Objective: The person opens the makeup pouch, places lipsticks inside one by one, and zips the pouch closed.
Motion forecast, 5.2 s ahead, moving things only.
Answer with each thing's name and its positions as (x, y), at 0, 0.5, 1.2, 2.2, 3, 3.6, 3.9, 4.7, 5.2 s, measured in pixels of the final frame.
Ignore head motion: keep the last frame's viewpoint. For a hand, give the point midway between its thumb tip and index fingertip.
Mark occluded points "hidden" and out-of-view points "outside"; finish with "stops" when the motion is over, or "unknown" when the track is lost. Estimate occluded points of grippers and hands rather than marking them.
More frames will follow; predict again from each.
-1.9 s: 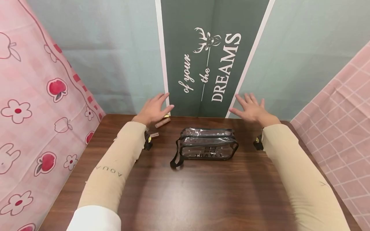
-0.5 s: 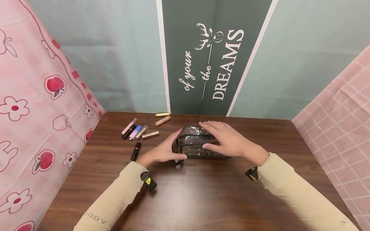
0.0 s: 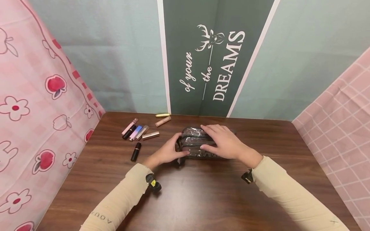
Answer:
left hand: (190, 144) (189, 142) (187, 136) (191, 132) (190, 135) (191, 135) (192, 135) (195, 133) (192, 132)
right hand: (204, 137) (205, 136) (212, 134) (198, 125) (198, 127) (193, 131) (193, 132) (196, 133) (190, 128)

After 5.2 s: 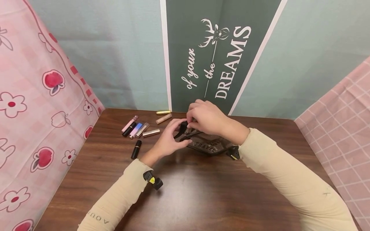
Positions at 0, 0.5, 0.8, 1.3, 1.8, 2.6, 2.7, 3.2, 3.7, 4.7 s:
left hand: (194, 131) (193, 132) (193, 133) (191, 132) (190, 132) (187, 133) (187, 133) (184, 137) (181, 140) (193, 132)
right hand: (193, 127) (196, 125) (196, 125) (193, 122) (199, 119) (205, 117) (205, 118) (207, 122) (210, 126) (205, 130)

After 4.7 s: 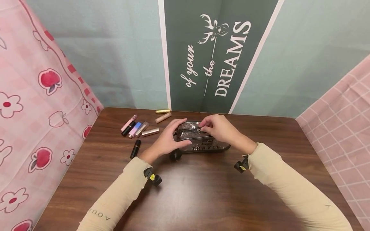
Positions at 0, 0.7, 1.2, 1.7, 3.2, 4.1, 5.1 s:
right hand: (204, 129) (206, 130) (208, 130) (216, 128) (240, 129) (245, 138) (240, 143)

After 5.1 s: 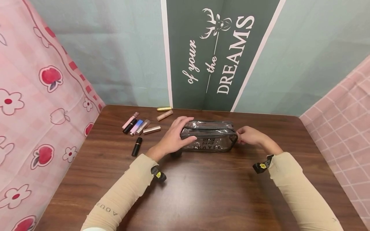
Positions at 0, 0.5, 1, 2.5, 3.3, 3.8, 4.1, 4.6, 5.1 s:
left hand: (199, 128) (199, 126) (196, 123) (195, 125) (196, 128) (194, 123) (172, 112) (147, 130) (140, 146)
right hand: (243, 141) (242, 135) (239, 123) (234, 128) (233, 132) stops

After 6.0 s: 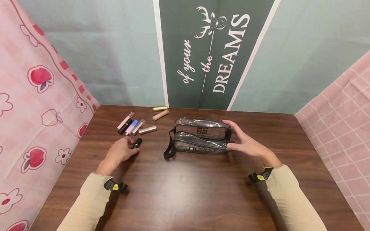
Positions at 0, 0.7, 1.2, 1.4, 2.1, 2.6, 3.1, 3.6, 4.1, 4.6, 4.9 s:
black lipstick with gold band: (135, 146) (135, 145) (135, 144) (136, 142) (136, 135) (137, 131) (144, 129) (151, 124) (162, 123) (176, 124) (188, 126)
left hand: (137, 149) (137, 149) (136, 147) (137, 145) (137, 138) (139, 134) (147, 131) (154, 127) (165, 125) (180, 126) (193, 128)

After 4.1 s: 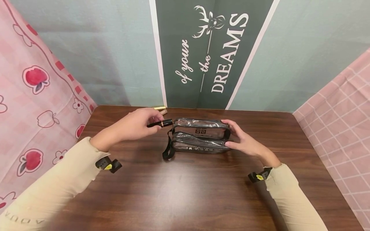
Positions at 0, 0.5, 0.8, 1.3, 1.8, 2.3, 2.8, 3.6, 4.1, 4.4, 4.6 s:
black lipstick with gold band: (160, 124) (175, 125) (187, 127) (201, 131) (202, 131) (203, 133) (203, 132) hidden hidden hidden hidden
left hand: (163, 126) (178, 127) (191, 128) (206, 132) (207, 132) (207, 133) (207, 133) (208, 134) (203, 127) (197, 122) (190, 122)

